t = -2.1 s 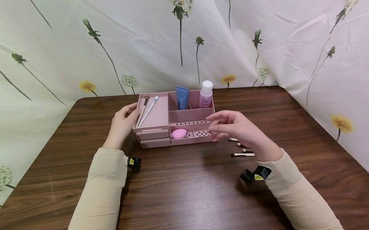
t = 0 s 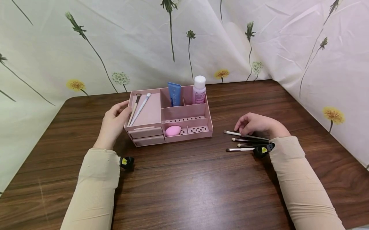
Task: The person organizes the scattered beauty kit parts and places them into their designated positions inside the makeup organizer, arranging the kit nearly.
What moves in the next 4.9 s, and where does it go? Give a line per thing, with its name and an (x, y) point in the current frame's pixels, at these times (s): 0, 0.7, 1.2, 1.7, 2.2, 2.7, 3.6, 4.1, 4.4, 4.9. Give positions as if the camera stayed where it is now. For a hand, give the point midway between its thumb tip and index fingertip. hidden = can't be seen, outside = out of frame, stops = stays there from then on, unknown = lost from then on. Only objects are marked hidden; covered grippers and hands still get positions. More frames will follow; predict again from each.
pale slim makeup brush: (246, 136) (245, 132) (242, 126) (234, 123) (227, 123) (220, 127) (186, 125) (164, 120) (157, 114) (148, 107)
right hand: (231, 133) (230, 131) (226, 124) (219, 121) (213, 121) (203, 120) (175, 117) (156, 110) (150, 104) (140, 99)

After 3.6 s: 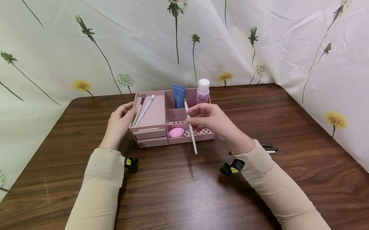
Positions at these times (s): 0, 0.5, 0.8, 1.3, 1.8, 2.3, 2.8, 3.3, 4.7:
pale slim makeup brush: (191, 127) (169, 121) (162, 115) (153, 108) (148, 111) stops
right hand: (180, 118) (161, 111) (155, 105) (145, 100) (142, 101) (142, 103) (142, 102) (142, 107) (191, 125)

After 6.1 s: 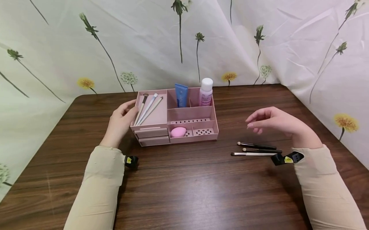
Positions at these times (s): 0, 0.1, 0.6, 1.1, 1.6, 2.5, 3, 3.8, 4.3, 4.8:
dark brown makeup brush: (257, 146) (257, 146) (257, 146) (258, 145) (257, 141) (240, 132) (228, 128) (208, 125) (198, 119) (183, 118)
right hand: (240, 125) (241, 127) (244, 140) (244, 144) (243, 139) (227, 127) (218, 119) (202, 113) (194, 107) (181, 105)

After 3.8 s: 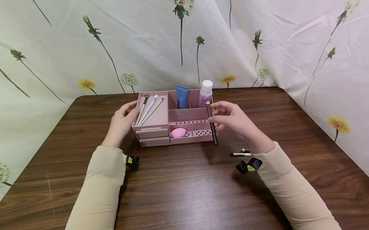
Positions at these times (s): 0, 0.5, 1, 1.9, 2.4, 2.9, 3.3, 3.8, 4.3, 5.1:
dark brown makeup brush: (212, 124) (203, 119) (188, 116) (178, 107) (174, 104) (165, 107) (159, 109) (157, 110) (154, 115) (154, 115)
right hand: (202, 114) (194, 108) (182, 106) (175, 98) (172, 97) (163, 100) (156, 104) (153, 106) (155, 106) (164, 108)

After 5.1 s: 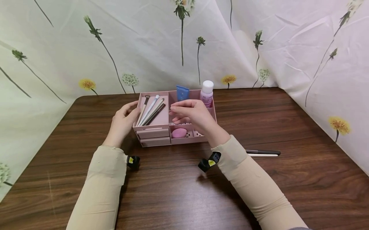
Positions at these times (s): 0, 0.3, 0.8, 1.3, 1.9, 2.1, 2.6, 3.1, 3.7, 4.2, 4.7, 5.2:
right hand: (164, 108) (169, 113) (176, 120) (188, 124) (194, 124) (196, 125) (201, 123) (210, 123) (219, 128) (226, 134) (233, 139) (240, 151)

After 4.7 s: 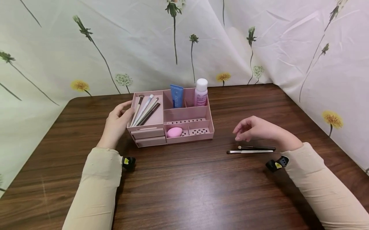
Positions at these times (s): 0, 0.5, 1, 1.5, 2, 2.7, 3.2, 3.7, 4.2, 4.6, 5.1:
black makeup brush: (257, 148) (257, 148) (257, 146) (253, 143) (241, 126) (220, 109) (196, 104) (171, 102) (154, 109) (144, 113) (143, 115)
right hand: (229, 137) (236, 149) (235, 149) (234, 143) (228, 119) (214, 95) (194, 89) (172, 87) (155, 94) (149, 98) (151, 99)

